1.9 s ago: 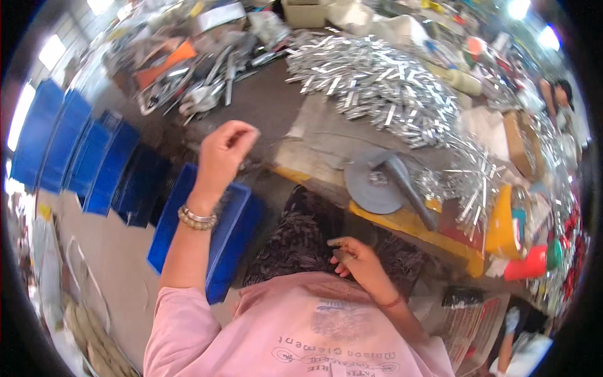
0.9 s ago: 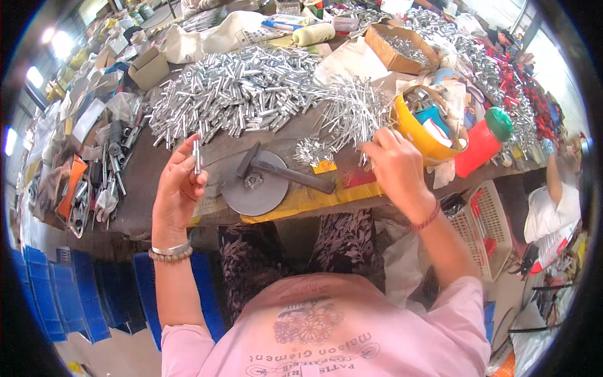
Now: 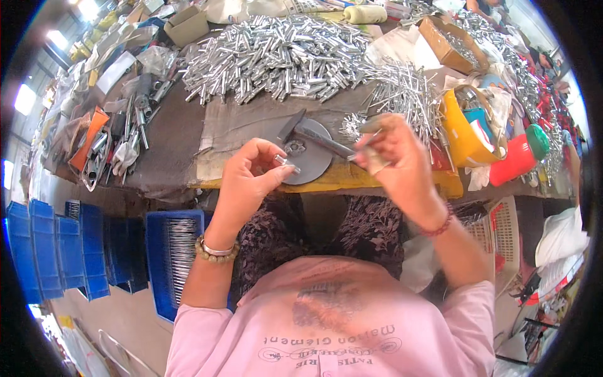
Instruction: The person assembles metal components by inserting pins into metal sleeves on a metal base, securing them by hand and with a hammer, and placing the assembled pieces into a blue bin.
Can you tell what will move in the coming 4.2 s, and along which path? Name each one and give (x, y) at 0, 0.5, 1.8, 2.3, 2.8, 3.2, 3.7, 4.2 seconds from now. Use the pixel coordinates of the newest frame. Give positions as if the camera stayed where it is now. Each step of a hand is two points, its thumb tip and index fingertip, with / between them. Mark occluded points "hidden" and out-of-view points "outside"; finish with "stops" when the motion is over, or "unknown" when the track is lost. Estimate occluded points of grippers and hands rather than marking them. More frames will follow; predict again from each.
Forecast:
thin metal rod: (365, 145) (309, 166) (293, 170) (313, 171) (313, 171) (313, 170) (315, 171) (309, 170)
left hand: (287, 168)/(279, 155) (279, 175)/(279, 167) (271, 177)/(275, 167) (273, 177)/(276, 167) (274, 177)/(277, 168) (275, 176)/(278, 168) (276, 175)/(278, 167) (281, 175)/(278, 168)
right hand: (361, 151)/(364, 143) (330, 169)/(330, 170) (310, 168)/(307, 167) (390, 146)/(388, 143) (386, 140)/(384, 136) (384, 137)/(383, 133) (358, 141)/(358, 134) (317, 150)/(308, 140)

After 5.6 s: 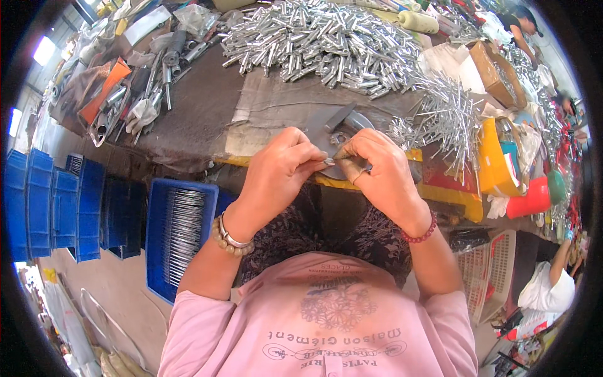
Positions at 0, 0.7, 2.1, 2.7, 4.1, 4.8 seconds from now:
dark metal hammer: (354, 121) (359, 126) (369, 132) stops
thin metal rod: hidden (355, 167) (358, 160) (343, 162) (344, 160) (347, 178)
right hand: (346, 162)/(348, 156) (386, 155)/(378, 136) (391, 160)/(382, 134) (369, 166)/(366, 162) (369, 158)/(367, 141) (358, 186)/(364, 182)

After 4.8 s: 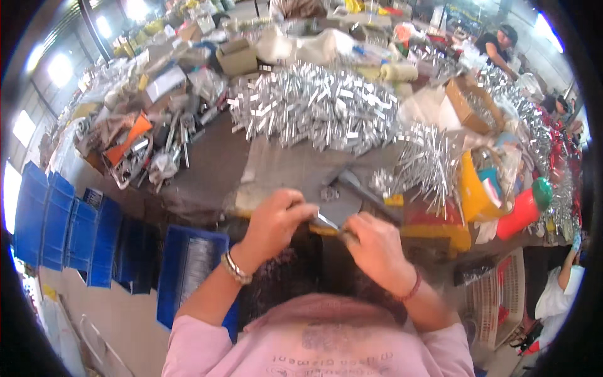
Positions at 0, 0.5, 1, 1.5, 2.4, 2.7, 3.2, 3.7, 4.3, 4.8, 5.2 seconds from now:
silver metal sleeve: (318, 218) (311, 209) (249, 224) (173, 303) (183, 318) hidden hidden hidden hidden hidden hidden
thin metal rod: (336, 228) (326, 231) (271, 243) (189, 308) (193, 322) hidden hidden hidden hidden hidden hidden
bunch of silver metal sleeves: (264, 94) (264, 94) (264, 94) (264, 94) (264, 94) (264, 94) (264, 94) (264, 94) (264, 94) (289, 94) (282, 112)
left hand: (301, 217)/(312, 209) (270, 217)/(271, 194) (171, 323)/(153, 320) (192, 335)/(188, 336) (199, 338)/(192, 337) (198, 338)/(194, 338) (217, 267)/(208, 253) (295, 129)/(290, 112) (258, 75)/(254, 71) (273, 82)/(270, 77) (271, 90)/(269, 87)
right hand: (346, 234)/(351, 230) (336, 251)/(335, 240) (286, 259)/(275, 253) (196, 313)/(196, 310) (197, 326)/(199, 323) (195, 312)/(191, 312) (302, 265)/(292, 259) (353, 276)/(346, 267) (387, 180)/(400, 139) (299, 75)/(313, 61) (283, 100)/(292, 89)

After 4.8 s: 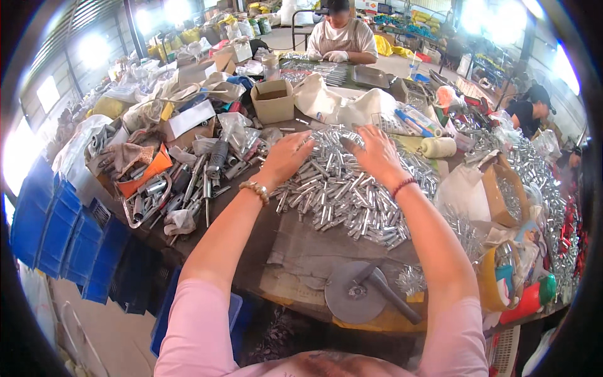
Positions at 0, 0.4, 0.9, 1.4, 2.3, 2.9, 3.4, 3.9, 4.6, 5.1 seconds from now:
bunch of silver metal sleeves: (325, 158) (317, 178) (303, 209) (287, 229) (272, 245) (277, 235) stops
silver metal sleeve: hidden hidden hidden hidden hidden hidden hidden (347, 281) (308, 277) (344, 302)
left hand: (311, 144)/(307, 134) (308, 154)/(305, 147) (297, 189)/(290, 180) (278, 223)/(273, 203) (348, 260)/(357, 233) (327, 262)/(334, 245) (316, 245)/(324, 235) (341, 282)/(346, 262) (305, 265)/(313, 252) (377, 319)/(389, 306)
right hand: (341, 144)/(356, 126) (320, 170)/(330, 155) (309, 210)/(311, 186) (303, 239)/(295, 218) (361, 330)/(358, 323) (377, 341)/(376, 333) (401, 335)/(404, 327) (442, 283)/(446, 272) (435, 274)/(431, 265) (449, 285)/(442, 273)

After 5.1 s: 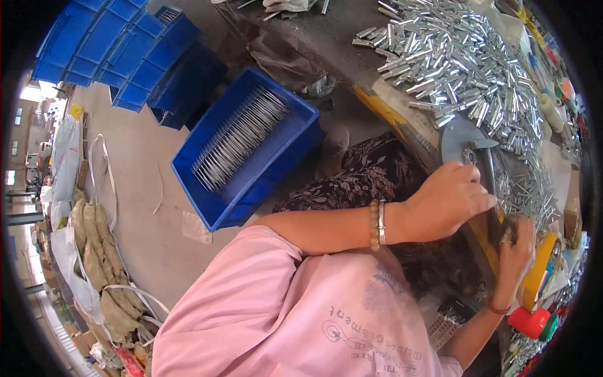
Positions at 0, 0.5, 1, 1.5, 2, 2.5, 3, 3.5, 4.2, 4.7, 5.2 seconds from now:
silver metal sleeve: (473, 162) (475, 210) (475, 210) (475, 210) (475, 210) (475, 210) (475, 210) (475, 210) (463, 165) (453, 163) (454, 163)
silver metal sleeve: hidden hidden hidden hidden hidden hidden (360, 146) (410, 89) hidden hidden hidden
thin metal rod: hidden hidden hidden hidden hidden hidden hidden hidden (479, 201) (470, 187) (469, 185)
left hand: (470, 214)/(490, 205) (380, 147)/(393, 128) (288, 212)/(291, 211) (290, 196)/(289, 189) (300, 204)/(299, 201) (323, 200)/(323, 199) (355, 155)/(351, 151) (410, 100)/(416, 87) (452, 166)/(461, 160) (446, 167)/(453, 158) (444, 168)/(452, 158)
right hand: (515, 238)/(520, 220) (496, 219)/(503, 213) (504, 225)/(510, 217) (516, 252)/(521, 245) (525, 265)/(529, 264) (518, 255)/(523, 251) (508, 230)/(514, 226) (505, 227)/(512, 228) (484, 223)/(491, 219) (478, 212)/(483, 205) (481, 210)/(483, 201)

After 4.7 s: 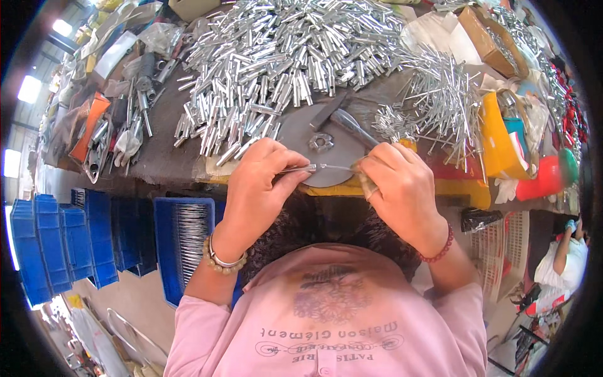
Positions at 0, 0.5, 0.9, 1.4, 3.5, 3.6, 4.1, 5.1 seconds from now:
dark metal hammer: (352, 128) (352, 128) (352, 128) (352, 128) (362, 150) (346, 168) (344, 165) (342, 169)
thin metal rod: (339, 168) (334, 168) (323, 169) (341, 168) (345, 165) (361, 166) (359, 160) (356, 161)
right hand: (368, 177)/(364, 170) (367, 174)/(360, 167) (351, 178)/(347, 174) (420, 147)/(419, 138) (386, 178)/(375, 148) (376, 188)/(361, 167) (370, 188)/(351, 162) (367, 198)/(343, 175)

